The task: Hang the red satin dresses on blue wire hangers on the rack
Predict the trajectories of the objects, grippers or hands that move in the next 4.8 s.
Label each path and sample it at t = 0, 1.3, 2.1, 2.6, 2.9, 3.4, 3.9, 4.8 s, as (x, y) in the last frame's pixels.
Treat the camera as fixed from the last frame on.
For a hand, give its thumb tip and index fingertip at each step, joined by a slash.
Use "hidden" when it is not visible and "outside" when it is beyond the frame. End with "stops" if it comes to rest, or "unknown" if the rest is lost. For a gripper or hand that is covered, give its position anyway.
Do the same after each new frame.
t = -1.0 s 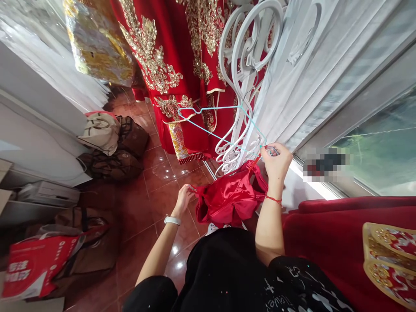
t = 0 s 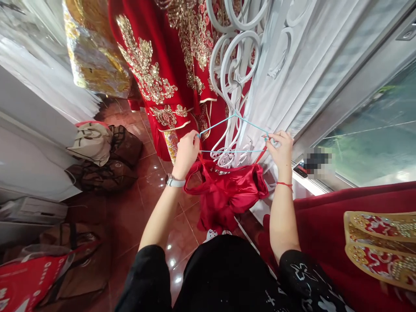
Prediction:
left hand: (198, 137)/(203, 140) (172, 177)/(169, 170) (190, 127)/(176, 110) (196, 132)/(195, 114) (194, 136)/(196, 137) (198, 142)/(197, 142) (196, 157)/(186, 140) (207, 141)/(208, 132)
right hand: (268, 139)/(263, 138) (274, 181)/(273, 181) (281, 155)/(279, 151) (282, 156)/(278, 153) (274, 149)/(271, 146) (269, 143)/(267, 131) (199, 149)/(196, 149) (217, 154)/(207, 152)

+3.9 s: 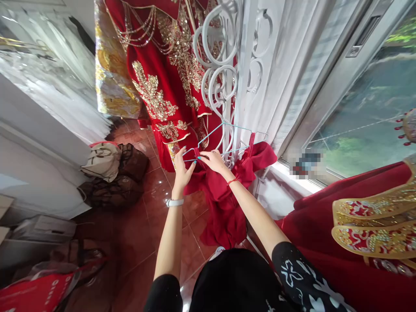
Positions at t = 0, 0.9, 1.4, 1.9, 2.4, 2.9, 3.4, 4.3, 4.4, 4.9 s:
red satin dress: (226, 195) (226, 192) (230, 190) (230, 189) (224, 189) (224, 188) (221, 187) (221, 201) (221, 205) (231, 205)
left hand: (195, 163)/(186, 149) (204, 148)/(205, 141) (254, 151)/(255, 146) unknown
right hand: (198, 156)/(195, 157) (213, 159)/(204, 157) (268, 161)/(264, 163) (254, 141)/(249, 136) (249, 147)/(249, 139) (257, 141)/(253, 138) (263, 138)/(257, 133) (265, 158)/(267, 165) (266, 162)/(264, 165) (266, 172)/(280, 153)

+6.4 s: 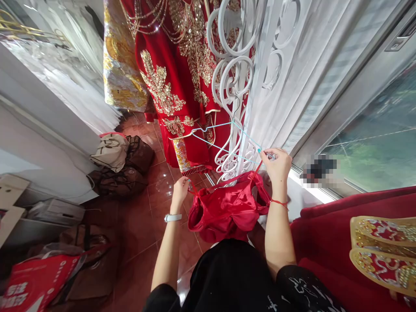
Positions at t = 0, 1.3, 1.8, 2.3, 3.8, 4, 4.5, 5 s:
red satin dress: (229, 208) (230, 194) (230, 199) (230, 200) (232, 195) (232, 192) (237, 193) (233, 190)
blue wire hanger: (224, 141) (231, 141) (233, 143) stops
left hand: (190, 181)/(191, 183) (200, 174)/(201, 158) (197, 191)/(195, 189) (188, 175)/(187, 171) (208, 153)/(207, 150) stops
right hand: (262, 152)/(261, 157) (203, 158)/(201, 152) (208, 158)/(207, 159) (209, 159)/(208, 160) (272, 183)/(272, 181) (283, 175)/(280, 178) (282, 143)/(280, 143) (274, 144)/(268, 143)

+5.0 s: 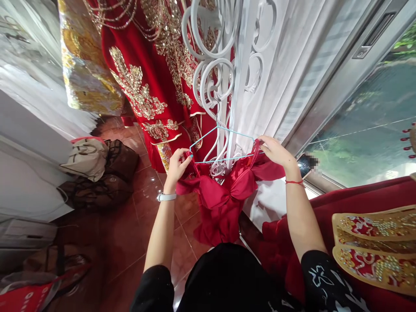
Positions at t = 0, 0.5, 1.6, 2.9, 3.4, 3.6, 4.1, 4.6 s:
left hand: (191, 156)/(191, 153) (191, 159)/(191, 155) (182, 162)/(182, 160) (251, 152)/(251, 156) (233, 170)/(239, 160) (198, 153)/(191, 139) (185, 149)/(184, 136) (180, 145)/(181, 138)
right hand: (261, 146)/(255, 146) (261, 144)/(255, 141) (193, 164)/(192, 165) (261, 143)/(257, 148) (259, 145)/(262, 137) (239, 153)/(248, 142) (254, 147)/(249, 142) (254, 143)/(251, 138)

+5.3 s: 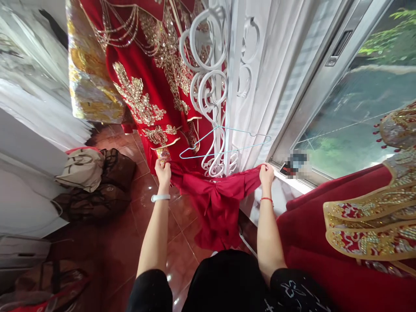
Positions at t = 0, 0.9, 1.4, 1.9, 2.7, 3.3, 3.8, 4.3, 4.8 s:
red satin dress: (218, 201) (232, 210) (238, 200) (231, 196) (222, 206) (219, 196) (221, 192) (223, 197) (222, 201)
blue wire hanger: (222, 142) (219, 147) (220, 145) (207, 144) (206, 144) (215, 148) (216, 146) (218, 147) (220, 146)
left hand: (168, 162)/(169, 157) (208, 173)/(212, 157) (225, 169)/(230, 155) (218, 174)/(222, 159) (191, 189)/(190, 192) (176, 150)/(178, 149) (185, 156)/(186, 149) (188, 191)/(192, 190) (188, 191)/(191, 188)
right hand: (264, 165)/(260, 166) (266, 168)/(264, 163) (263, 158)/(263, 155) (234, 156)/(235, 159) (236, 151)/(237, 152) (246, 144)/(245, 146) (211, 154)/(205, 147) (193, 163)/(189, 163) (196, 165)/(192, 165)

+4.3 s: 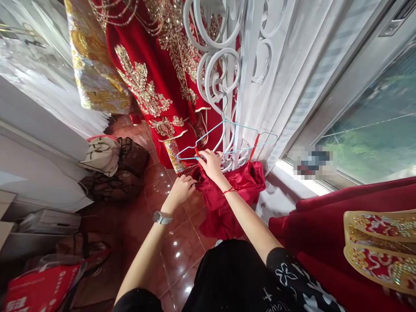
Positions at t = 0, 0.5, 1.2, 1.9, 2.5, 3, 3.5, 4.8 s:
left hand: (194, 185)/(198, 184) (193, 186)/(197, 183) (174, 151)/(174, 144) (194, 157)/(195, 151) (196, 152)/(194, 151) (195, 147)/(191, 150) (196, 151)/(193, 150) (201, 149)/(199, 137)
right hand: (199, 157)/(195, 157) (202, 160)/(199, 160) (203, 161)/(199, 161) (258, 180)/(259, 172) (260, 180)/(264, 183) (287, 147)/(287, 142) (262, 143)/(261, 131) (226, 153)/(217, 149)

